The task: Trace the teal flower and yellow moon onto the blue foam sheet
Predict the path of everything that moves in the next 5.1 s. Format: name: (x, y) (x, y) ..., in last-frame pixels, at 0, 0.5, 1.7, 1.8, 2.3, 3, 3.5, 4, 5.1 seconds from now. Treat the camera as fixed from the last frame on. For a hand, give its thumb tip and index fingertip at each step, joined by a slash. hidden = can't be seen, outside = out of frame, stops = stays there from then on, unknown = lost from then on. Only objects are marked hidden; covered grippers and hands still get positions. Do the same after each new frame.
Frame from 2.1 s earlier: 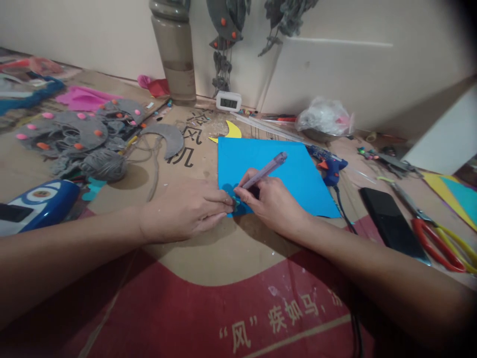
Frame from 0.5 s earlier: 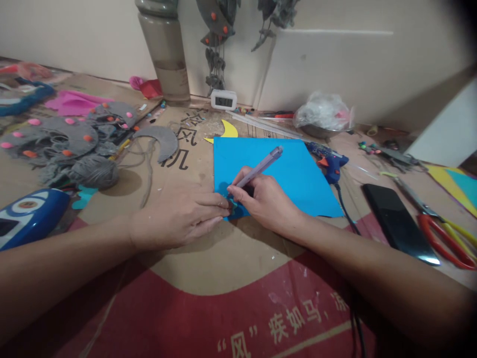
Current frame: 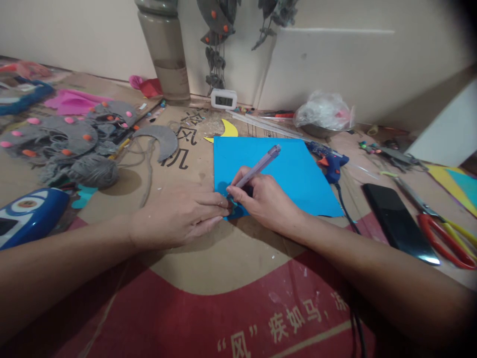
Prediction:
purple pen: (256, 169) (256, 168) (256, 170) (256, 170) (259, 168) (269, 175) (260, 192) (259, 194) (258, 176)
left hand: (222, 218)/(230, 215) (223, 218)/(230, 215) (216, 220)/(230, 214) (216, 220)/(229, 215) (216, 219)/(230, 214) (212, 218)/(232, 214) (210, 219)/(232, 214) (239, 248)/(237, 220) (240, 242)/(235, 218)
right hand: (228, 186)/(232, 194) (231, 186)/(236, 196) (227, 186)/(231, 195) (227, 186)/(231, 194) (228, 184)/(233, 193) (234, 180)/(234, 185) (232, 198)/(231, 187) (233, 199)/(232, 188) (224, 187)/(231, 196)

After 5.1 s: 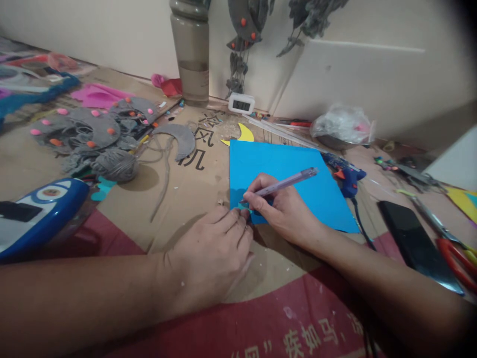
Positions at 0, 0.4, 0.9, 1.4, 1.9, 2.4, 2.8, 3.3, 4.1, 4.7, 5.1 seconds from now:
purple pen: (280, 185) (277, 186) (275, 187) (275, 184) (276, 181) (280, 184) (276, 186) (273, 186) (294, 182) (281, 205) (279, 205)
left hand: (256, 250)/(250, 225) (254, 250)/(251, 226) (250, 252)/(251, 227) (250, 249)/(252, 224) (249, 250)/(253, 224) (249, 250)/(251, 226) (249, 251)/(250, 229) (248, 248)/(248, 229) (253, 248)/(252, 225) (246, 236)/(243, 233) (238, 201)/(240, 199)
right hand: (244, 193)/(249, 202) (242, 196)/(247, 204) (242, 196)/(247, 203) (241, 193)/(248, 201) (242, 190)/(250, 200) (242, 193)/(248, 202) (241, 196)/(249, 205) (239, 196)/(246, 205) (253, 184)/(253, 189) (253, 209)/(254, 197) (251, 210)/(253, 197)

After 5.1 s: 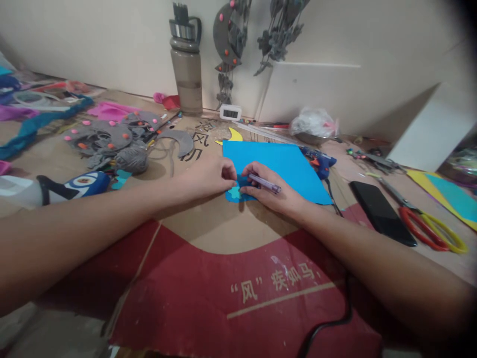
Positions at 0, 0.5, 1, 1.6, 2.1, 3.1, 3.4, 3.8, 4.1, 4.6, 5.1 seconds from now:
purple pen: (263, 183) (265, 184) (266, 184) (267, 190) (262, 182) (258, 176) (257, 174) (256, 174) (257, 175) (258, 177) (259, 179)
right hand: (242, 189)/(243, 180) (243, 189)/(243, 179) (242, 189)/(243, 179) (235, 186)/(239, 185) (231, 182)/(240, 188) (228, 178)/(238, 186) (227, 178)/(236, 185) (226, 179)/(237, 186) (227, 180)/(236, 186) stops

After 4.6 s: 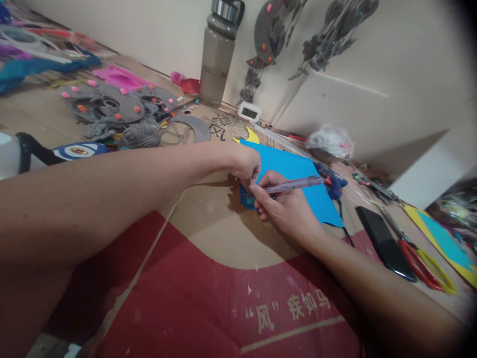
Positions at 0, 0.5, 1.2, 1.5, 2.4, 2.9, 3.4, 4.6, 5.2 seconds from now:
purple pen: (286, 186) (287, 189) (288, 191) (288, 191) (291, 190) (292, 191) (292, 191) (285, 203) (281, 201)
left hand: (245, 188)/(248, 185) (247, 189)/(247, 185) (247, 190)/(247, 185) (247, 191)/(247, 187) (248, 194)/(247, 188) (250, 194)/(247, 188) (248, 194)/(247, 187) (250, 194)/(246, 186) (254, 199)/(247, 188)
right hand: (250, 186)/(257, 194) (250, 187)/(257, 195) (250, 188)/(258, 197) (252, 188)/(259, 197) (253, 188)/(262, 200) (253, 189)/(263, 201) (254, 191)/(264, 202) (256, 201)/(264, 189) (254, 202)/(264, 191)

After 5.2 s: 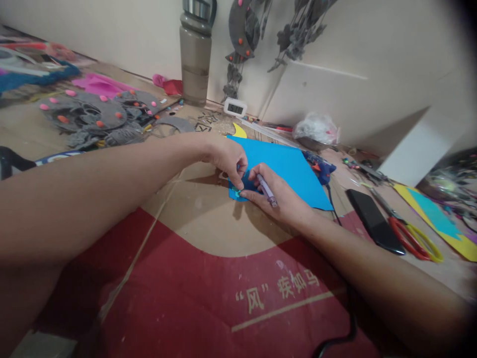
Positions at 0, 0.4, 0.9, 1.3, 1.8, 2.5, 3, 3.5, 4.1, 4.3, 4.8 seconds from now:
purple pen: (267, 190) (267, 191) (295, 190) (284, 187) (280, 188) (277, 188) (282, 184) (280, 183) (279, 182) (285, 182) (281, 185)
right hand: (241, 194)/(250, 183) (240, 194)/(249, 183) (257, 184)/(250, 187) (244, 193)/(249, 194) (242, 191)/(247, 196) (242, 192)/(248, 198) (247, 188)/(253, 196) stops

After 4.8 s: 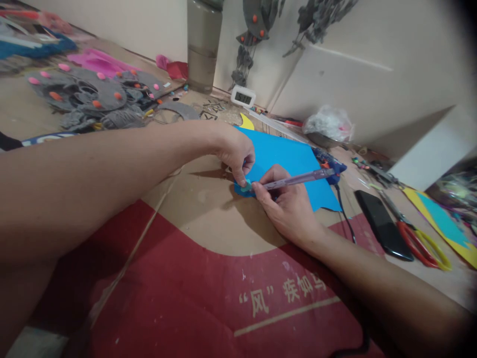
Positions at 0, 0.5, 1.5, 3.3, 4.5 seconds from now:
purple pen: (292, 181) (301, 177) (296, 175) (311, 171) (342, 169)
small teal flower cutout: (246, 187) (246, 187) (246, 187) (246, 187) (248, 164)
right hand: (253, 183)/(260, 192) (261, 178)/(267, 190) (259, 180)/(266, 190) (272, 169)/(278, 180) (329, 142)/(311, 148)

